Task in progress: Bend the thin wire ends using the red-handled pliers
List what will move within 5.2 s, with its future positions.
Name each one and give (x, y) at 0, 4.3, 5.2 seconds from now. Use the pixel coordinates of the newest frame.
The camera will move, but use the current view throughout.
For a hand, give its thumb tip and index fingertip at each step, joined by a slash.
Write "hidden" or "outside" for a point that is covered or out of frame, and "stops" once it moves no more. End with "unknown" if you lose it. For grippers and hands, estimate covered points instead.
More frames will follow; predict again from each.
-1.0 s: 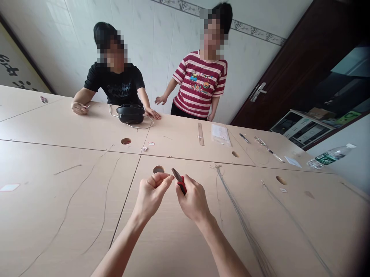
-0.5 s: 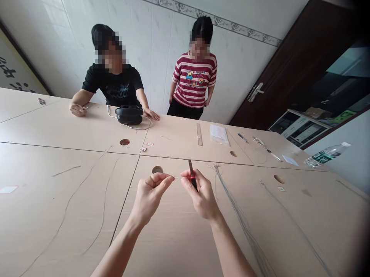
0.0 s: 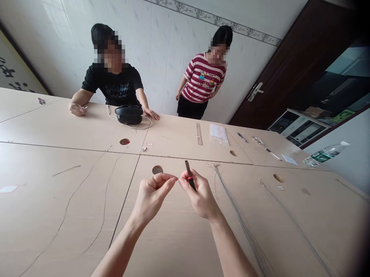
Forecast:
red-handled pliers: (190, 175) (203, 186) (226, 197)
thin wire: (177, 178) (90, 174) (102, 191)
left hand: (175, 178)/(176, 185) (92, 176)/(86, 180) (119, 144)/(115, 143)
right hand: (180, 178)/(183, 185) (195, 186)/(196, 191) (217, 202)/(217, 201)

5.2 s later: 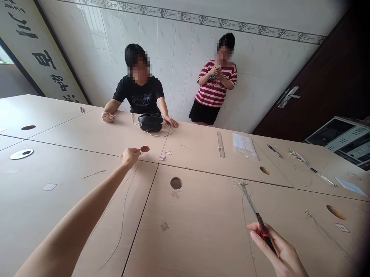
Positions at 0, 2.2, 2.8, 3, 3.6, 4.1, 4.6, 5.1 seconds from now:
red-handled pliers: (264, 232) outside (260, 203) (222, 182) (220, 176) (216, 183) stops
thin wire: (123, 199) hidden (113, 205) stops
thin wire: hidden hidden (190, 253) (186, 235) (187, 223) stops
right hand: (251, 236)/(249, 233) outside (244, 200)/(240, 203) (211, 180)/(205, 183) (208, 175)/(207, 183) (205, 180)/(205, 183) stops

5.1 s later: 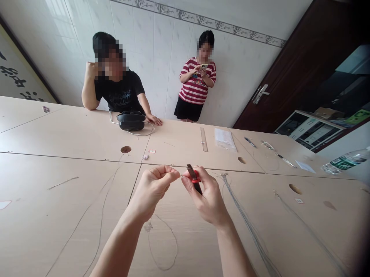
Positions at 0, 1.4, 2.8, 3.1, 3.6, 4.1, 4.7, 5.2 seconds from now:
red-handled pliers: (194, 178) (196, 178) (204, 183) (203, 189) (218, 186) (222, 183) (228, 180) (235, 176)
thin wire: (165, 222) (166, 222) (165, 174) (171, 186) (194, 186) (192, 188) (193, 198) (202, 201)
left hand: (178, 171)/(172, 182) (178, 171)/(172, 182) (98, 146)/(104, 136) (135, 150)/(152, 143) (190, 181)/(200, 206) (183, 196)/(187, 215) (190, 225)/(202, 250) (189, 226)/(200, 262)
right hand: (184, 177)/(185, 181) (185, 176)/(186, 180) (195, 181)/(196, 187) (197, 189)/(196, 195) (206, 182)/(208, 189) (208, 178)/(210, 185) (213, 174)/(214, 181) (220, 171)/(220, 179)

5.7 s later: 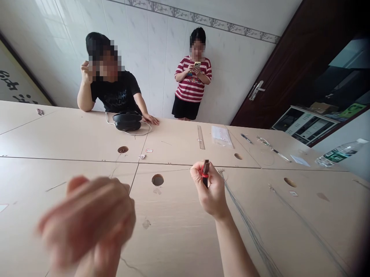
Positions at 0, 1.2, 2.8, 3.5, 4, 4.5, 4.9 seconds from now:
red-handled pliers: (206, 174) (198, 183) (226, 171) (207, 182) (204, 184) (212, 184) (207, 184)
thin wire: (165, 187) (181, 178) (172, 165) (161, 248) (175, 178) (191, 180) (182, 189)
left hand: (99, 182)/(149, 210) (179, 176)/(180, 202) (136, 159)/(129, 189) (201, 200)/(208, 216) (129, 157)/(147, 145) (187, 177)/(199, 203) (176, 199)/(167, 266)
right hand: (193, 170)/(194, 177) (187, 178)/(189, 186) (212, 168)/(213, 174) (195, 178)/(197, 184) (194, 181)/(196, 187) (199, 180)/(200, 186) (194, 179)/(196, 186)

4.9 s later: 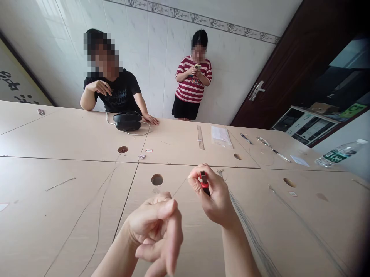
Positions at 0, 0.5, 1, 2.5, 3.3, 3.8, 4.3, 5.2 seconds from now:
red-handled pliers: (205, 183) (203, 185) (200, 187) (198, 185) (180, 178) (178, 178) (178, 177) (182, 176)
thin wire: (180, 188) (173, 177) (175, 182) (182, 180) (166, 166) (168, 166) (169, 168) (176, 173)
left hand: (173, 197)/(164, 263) (122, 157)/(149, 154) (158, 165)/(178, 161) (176, 178)/(176, 190) (163, 167)/(162, 176) (166, 170)/(168, 177) (170, 172)/(172, 180) (173, 175)/(177, 184)
right hand: (192, 178)/(194, 185) (191, 180)/(192, 186) (190, 182)/(190, 188) (187, 180)/(188, 186) (183, 189)/(178, 180) (180, 189)/(176, 182) (178, 181)/(177, 183) (181, 179)/(181, 185)

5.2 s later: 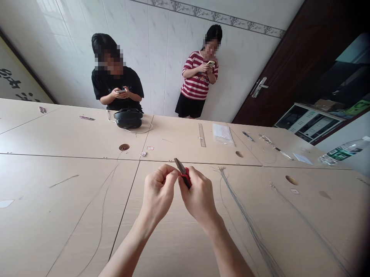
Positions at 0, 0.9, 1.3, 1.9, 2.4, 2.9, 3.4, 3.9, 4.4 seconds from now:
right hand: (183, 176)/(183, 182) (185, 178)/(183, 182) (184, 178)/(184, 182) (185, 177)/(184, 180) (184, 175)/(184, 180) (184, 174)/(185, 180) (185, 177)/(186, 182) (183, 179)/(191, 187) (184, 180)/(191, 187)

